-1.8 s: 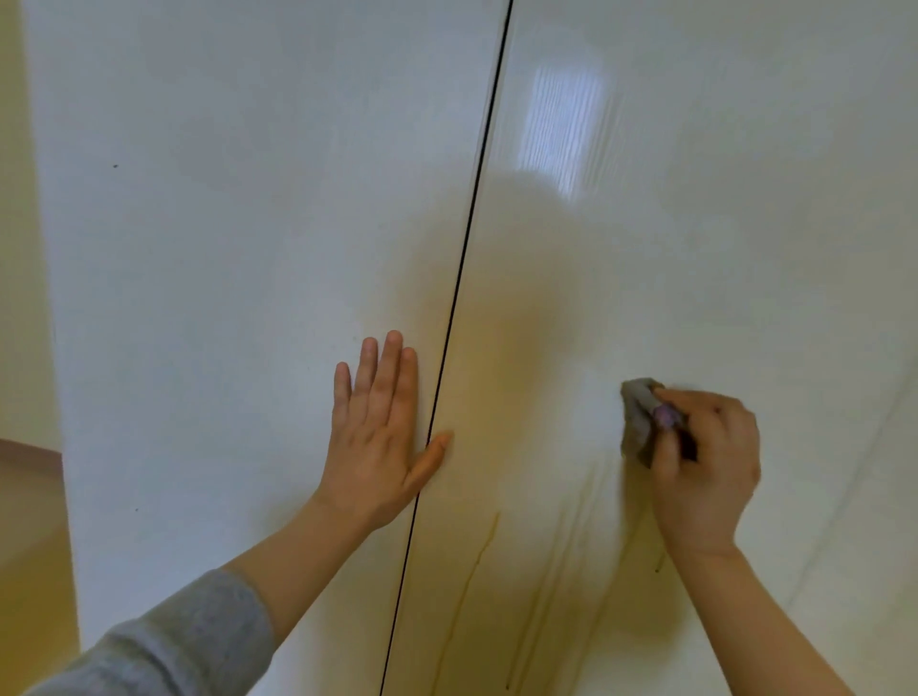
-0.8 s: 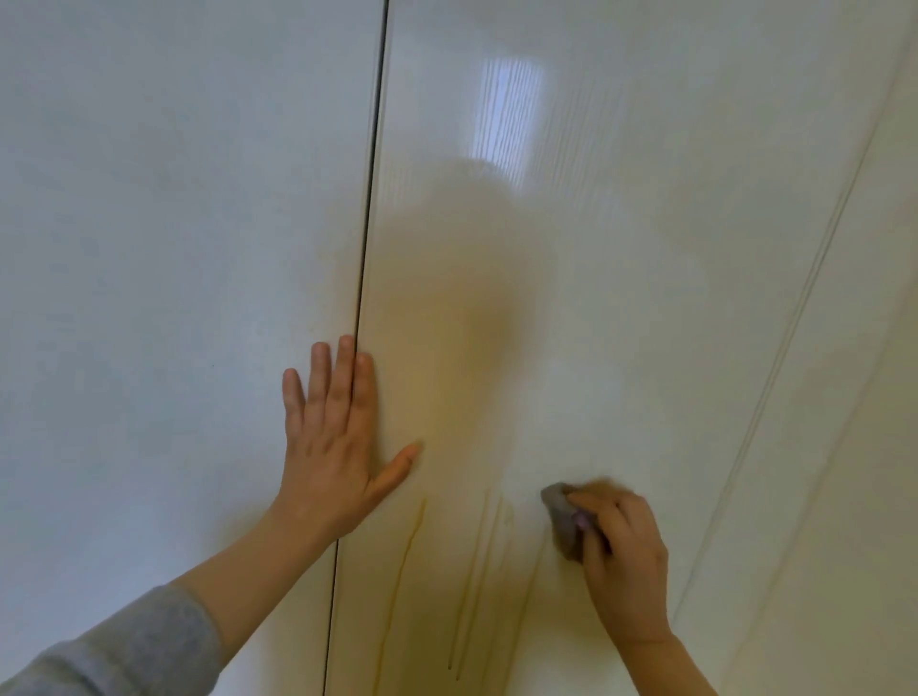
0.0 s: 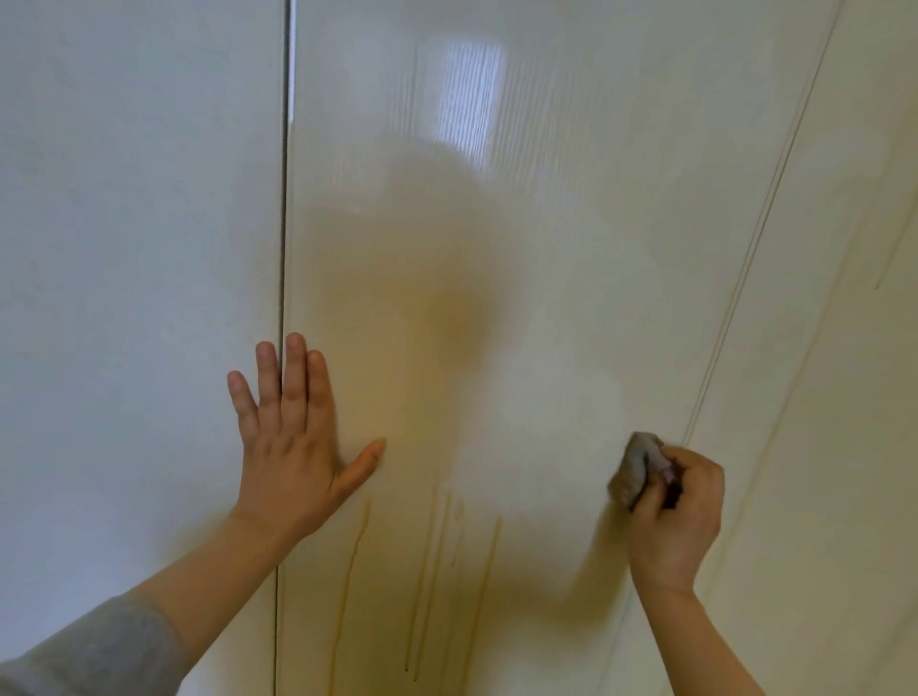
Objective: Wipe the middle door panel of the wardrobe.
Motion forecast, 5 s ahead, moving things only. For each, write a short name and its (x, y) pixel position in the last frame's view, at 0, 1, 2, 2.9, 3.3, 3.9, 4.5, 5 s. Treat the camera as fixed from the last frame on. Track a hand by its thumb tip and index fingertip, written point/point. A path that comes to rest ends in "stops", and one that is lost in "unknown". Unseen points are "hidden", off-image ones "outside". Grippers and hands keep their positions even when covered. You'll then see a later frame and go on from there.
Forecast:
gray and purple cleaning cloth: (641, 471) (494, 414) (281, 587) (447, 465) (393, 601) (416, 618) (459, 627) (493, 627)
left hand: (382, 427)/(311, 345) (307, 498)/(248, 437) (221, 597)/(219, 530) (316, 600)/(213, 534) (320, 600)/(207, 540) (328, 587)/(209, 537) (351, 590)/(244, 539) (401, 622)/(288, 549)
right hand: (668, 474)/(658, 460) (512, 397)/(499, 388) (286, 564)/(285, 563) (470, 456)/(453, 441) (412, 583)/(399, 570) (433, 601)/(421, 594) (478, 615)/(464, 605) (513, 617)/(498, 607)

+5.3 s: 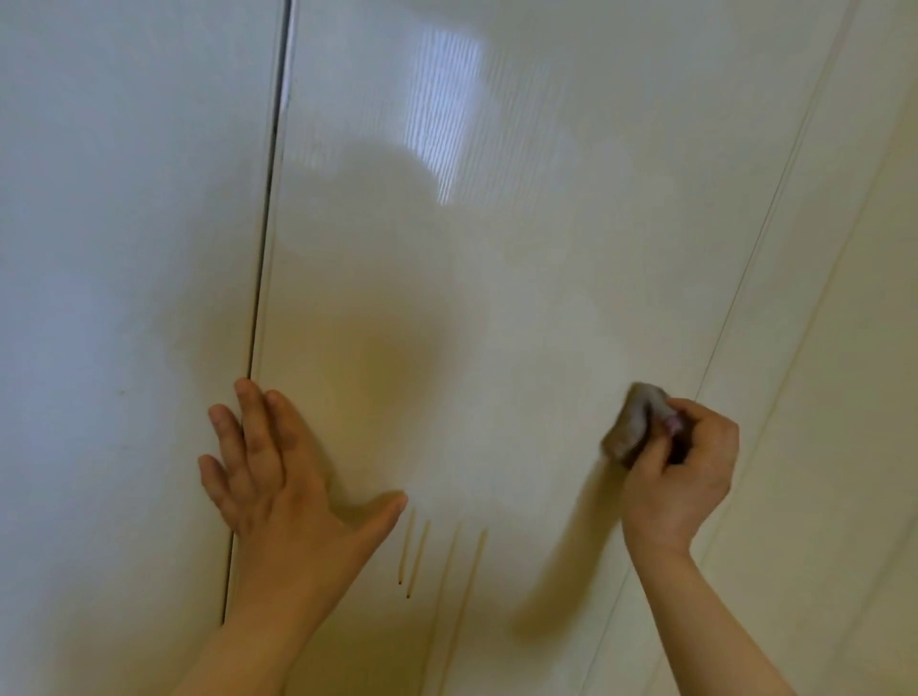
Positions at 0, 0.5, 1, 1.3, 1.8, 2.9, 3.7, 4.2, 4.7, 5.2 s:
gray and purple cleaning cloth: (641, 423) (648, 477) (563, 550) (457, 480) (365, 448) (271, 554) (453, 473) (470, 498) (463, 565) (450, 599)
left hand: (414, 486)/(267, 382) (410, 490)/(269, 383) (408, 512)/(271, 388) (283, 522)/(202, 428) (217, 562)/(146, 443) (197, 579)/(139, 445) (327, 548)/(135, 443) (334, 551)/(183, 435) (368, 563)/(230, 450) (373, 562)/(230, 448)
right hand: (669, 427)/(664, 412) (678, 484)/(676, 465) (584, 543)/(566, 527) (472, 463)/(465, 442) (389, 432)/(373, 420) (289, 530)/(278, 527) (475, 468)/(462, 450) (496, 496)/(483, 479) (492, 558)/(473, 548) (479, 588)/(458, 581)

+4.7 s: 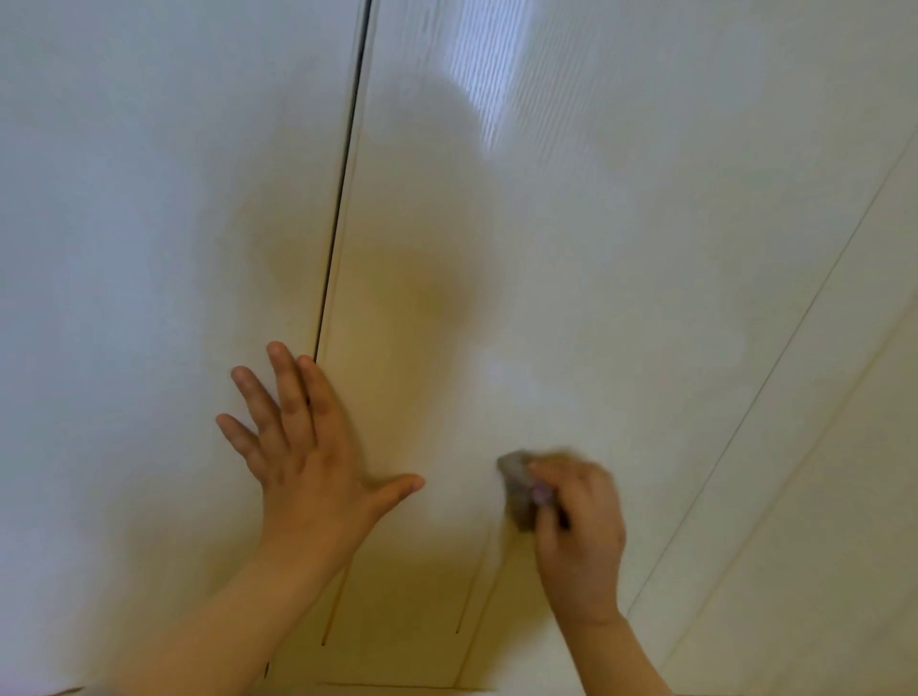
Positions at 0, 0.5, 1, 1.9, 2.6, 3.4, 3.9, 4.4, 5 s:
gray and purple cleaning cloth: (524, 489) (506, 522) (542, 541) (664, 461) (586, 494) (287, 585) (284, 525) (414, 472) (459, 474)
left hand: (431, 477)/(303, 356) (435, 477)/(303, 353) (439, 476)/(305, 352) (439, 476)/(307, 353) (395, 475)/(305, 361) (252, 539)/(212, 404) (241, 552)/(213, 399) (323, 511)/(211, 398) (378, 511)/(289, 388)
right hand: (553, 485)/(535, 474) (536, 515)/(515, 506) (560, 541)/(549, 526) (706, 462)/(717, 470) (607, 493)/(610, 478) (290, 573)/(285, 569) (294, 511)/(294, 508) (444, 462)/(428, 449) (496, 460)/(477, 447)

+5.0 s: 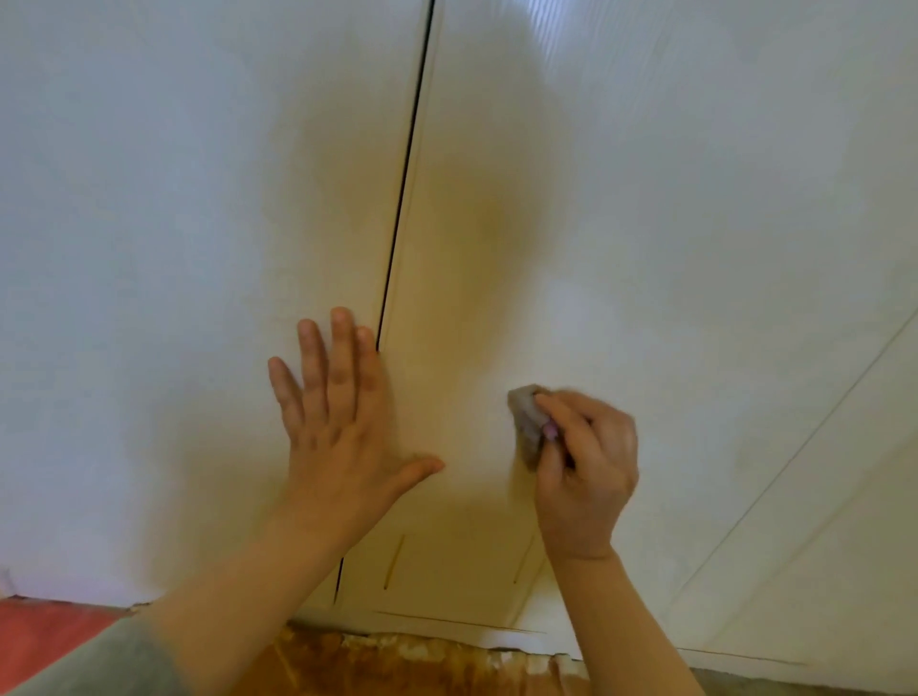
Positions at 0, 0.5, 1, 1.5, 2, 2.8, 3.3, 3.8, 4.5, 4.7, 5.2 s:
gray and purple cleaning cloth: (531, 423) (565, 415) (468, 461) (418, 558) (372, 522) (496, 558) (531, 543) (587, 465) (662, 488) (648, 583) (678, 571)
left hand: (446, 457)/(357, 329) (438, 471)/(369, 330) (356, 487)/(327, 345) (336, 499)/(307, 351) (294, 500)/(274, 368) (354, 563)/(355, 387) (349, 568)/(359, 383) (354, 563)/(363, 381) (358, 569)/(364, 382) (357, 567)/(364, 382) (378, 544)/(367, 379)
right hand: (571, 410)/(551, 396) (600, 407)/(583, 391) (498, 437)/(477, 435) (431, 546)/(418, 554) (377, 508)/(372, 512) (512, 549)/(500, 555) (541, 528)/(539, 536) (611, 454)/(624, 458) (694, 486)/(700, 490) (682, 587)/(688, 592) (707, 579)/(711, 576)

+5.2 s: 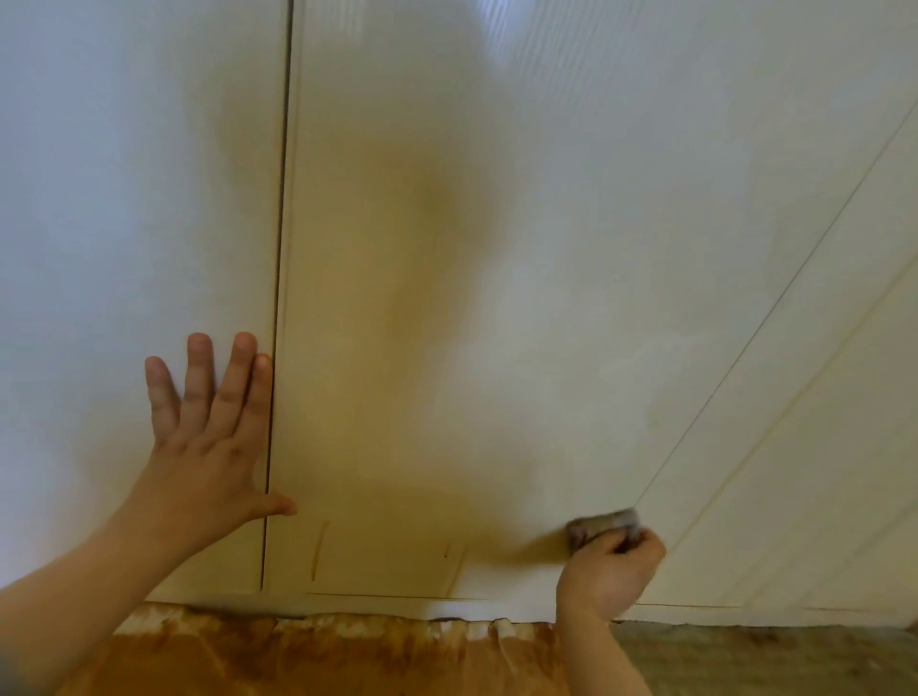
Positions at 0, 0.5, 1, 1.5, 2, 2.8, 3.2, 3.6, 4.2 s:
gray and purple cleaning cloth: (601, 530) (429, 512) (276, 495) (283, 555) (273, 595) (338, 573) (369, 532) (391, 533) (395, 576)
left hand: (294, 521)/(275, 350) (260, 480)/(244, 372) (210, 538)/(217, 394) (204, 537)/(212, 392) (200, 541)/(214, 392) (253, 548)/(213, 394) (256, 568)/(229, 412) (246, 571)/(229, 415) (259, 564)/(229, 413)
right hand: (626, 535)/(631, 532) (432, 497)/(438, 473) (287, 479)/(284, 476) (295, 546)/(292, 537) (280, 597)/(269, 588) (346, 570)/(344, 560) (388, 512)/(383, 515) (407, 514)/(402, 506) (408, 574)/(400, 570)

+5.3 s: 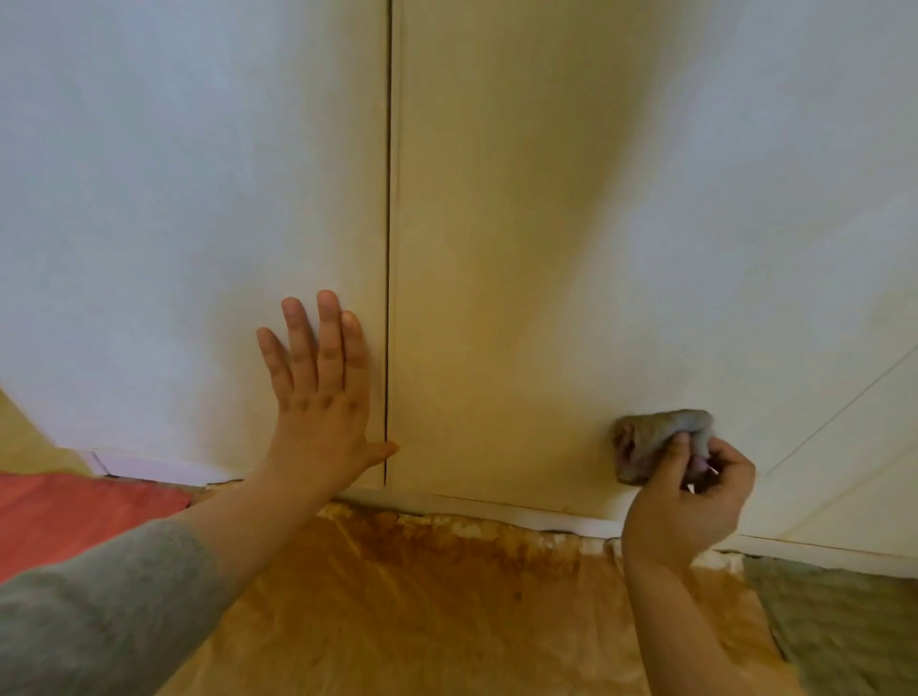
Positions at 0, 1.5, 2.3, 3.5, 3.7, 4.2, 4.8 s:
gray and purple cleaning cloth: (658, 442) (544, 518) (404, 497) (672, 535) (722, 545) (648, 534) (500, 517)
left hand: (397, 453)/(344, 304) (394, 457)/(346, 304) (346, 467)/(350, 337) (362, 463)/(354, 333) (360, 466)/(352, 334) (363, 469)/(353, 335) (345, 472)/(354, 341)
right hand: (692, 435)/(710, 437) (545, 526)/(541, 512) (404, 507)/(407, 498) (691, 537)/(693, 519) (730, 544)/(746, 543) (661, 538)/(668, 524) (508, 514)/(508, 499)

